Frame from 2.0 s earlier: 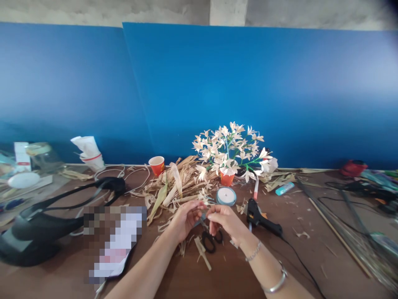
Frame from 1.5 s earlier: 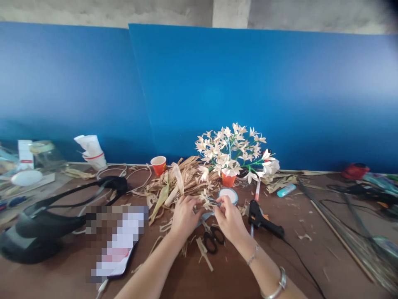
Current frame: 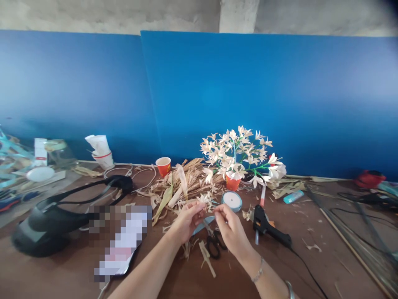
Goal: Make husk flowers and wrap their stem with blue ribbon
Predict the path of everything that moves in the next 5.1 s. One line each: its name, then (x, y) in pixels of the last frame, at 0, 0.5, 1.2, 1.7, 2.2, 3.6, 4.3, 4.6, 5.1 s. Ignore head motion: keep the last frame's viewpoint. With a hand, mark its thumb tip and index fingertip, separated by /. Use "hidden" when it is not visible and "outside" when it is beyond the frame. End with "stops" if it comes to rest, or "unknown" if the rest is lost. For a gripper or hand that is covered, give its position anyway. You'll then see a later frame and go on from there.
left hand: (205, 204)/(203, 211) (204, 203)/(203, 209) (204, 204)/(203, 209) (204, 203)/(203, 211) (205, 205)/(204, 211) (205, 206)/(206, 209) (203, 203)/(206, 202) (204, 204)/(207, 204) (206, 205)/(208, 206)
right hand: (217, 212)/(214, 215) (212, 217)/(209, 219) stops

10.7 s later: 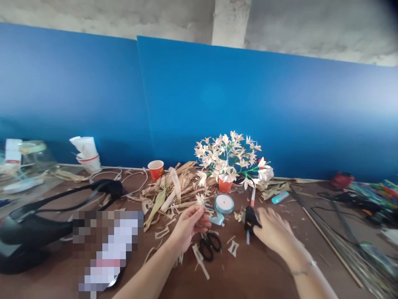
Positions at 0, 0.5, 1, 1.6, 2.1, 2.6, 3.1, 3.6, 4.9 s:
black hot glue gun: (252, 219) (250, 215) (223, 218) (221, 221) (222, 221) (221, 222) stops
right hand: (257, 224)/(255, 215) (248, 221)/(248, 217) (223, 222)/(224, 224) (222, 224)/(224, 225) (224, 224)/(225, 226) (224, 226)/(224, 227) stops

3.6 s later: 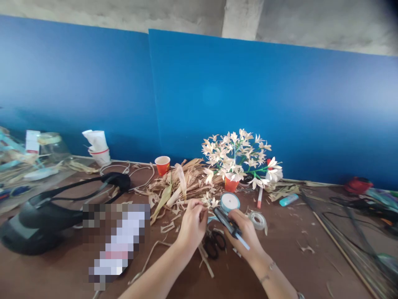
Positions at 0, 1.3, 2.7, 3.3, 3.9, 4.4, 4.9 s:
black hot glue gun: (226, 222) (225, 223) (244, 223) (261, 227) stops
light blue ribbon: (211, 219) (211, 219) (211, 219) (211, 219) (211, 219) (216, 205) (217, 206)
left hand: (205, 211)/(209, 213) (205, 211)/(209, 214) (206, 211)/(208, 216) (203, 208)/(205, 213) (202, 204)/(203, 207) (202, 201)/(203, 206) (204, 208)/(203, 211)
right hand: (228, 226)/(230, 227) (227, 227)/(230, 228) (243, 227)/(244, 216) (269, 238)/(265, 225) (248, 222)/(240, 217) (225, 202)/(224, 206) (231, 204)/(230, 205)

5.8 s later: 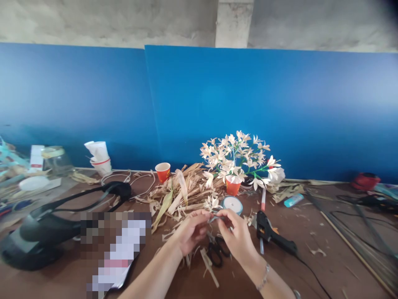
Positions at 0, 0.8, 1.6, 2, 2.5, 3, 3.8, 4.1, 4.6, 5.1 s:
light blue ribbon: (215, 217) (216, 215) (223, 242) (223, 234) (226, 238) (226, 239) (225, 234) (217, 231) (217, 230) (214, 237)
left hand: (210, 215)/(208, 218) (209, 210)/(210, 211) (212, 218)/(210, 223) (211, 213)/(211, 218) (213, 217)/(215, 222) (215, 218)/(217, 221) (211, 214)/(211, 219) (211, 221)/(211, 224) (200, 203)/(211, 212) (216, 215)/(214, 219)
right hand: (219, 219)/(216, 219) (222, 215)/(221, 217) (214, 227)/(215, 234) (216, 218)/(217, 222) (216, 213)/(219, 223) (217, 213)/(219, 223) (219, 214)/(219, 212) (225, 219)/(218, 207) (225, 218)/(220, 216) (222, 217)/(219, 218)

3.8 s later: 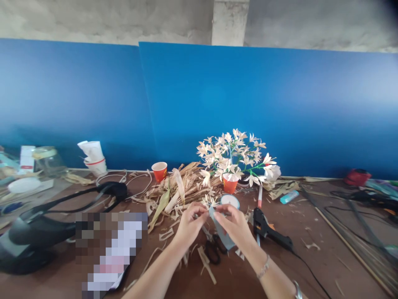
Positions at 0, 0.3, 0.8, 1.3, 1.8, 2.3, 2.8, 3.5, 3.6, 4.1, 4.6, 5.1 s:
small husk flower sprig: (210, 203) (208, 206) (208, 205) (207, 204) (208, 206) (211, 209) (210, 207) (212, 212) (212, 212) (210, 209) stops
light blue ribbon: (222, 232) (215, 229) (214, 228) (211, 235) (212, 237) (215, 241) (212, 240) (214, 240) (214, 241) (210, 238) (211, 238) (214, 239)
left hand: (208, 213)/(208, 217) (208, 219)/(208, 222) (197, 201)/(208, 210) (213, 213)/(211, 217) (213, 215)/(214, 214) (213, 214)/(213, 216) (214, 215)/(213, 217) (214, 218)/(215, 211) (214, 217)/(214, 216) (212, 215)/(212, 219) (214, 217)/(214, 217) (217, 218)/(217, 218)
right hand: (216, 212)/(217, 211) (222, 217)/(215, 205) (222, 216)/(217, 214) (219, 215)/(216, 216) (216, 216)/(216, 219) (218, 212)/(215, 214) (219, 218)/(217, 219) (220, 221)/(219, 225) (220, 220)/(220, 225) (219, 222)/(215, 218) (220, 219)/(217, 220) (220, 220)/(218, 226)

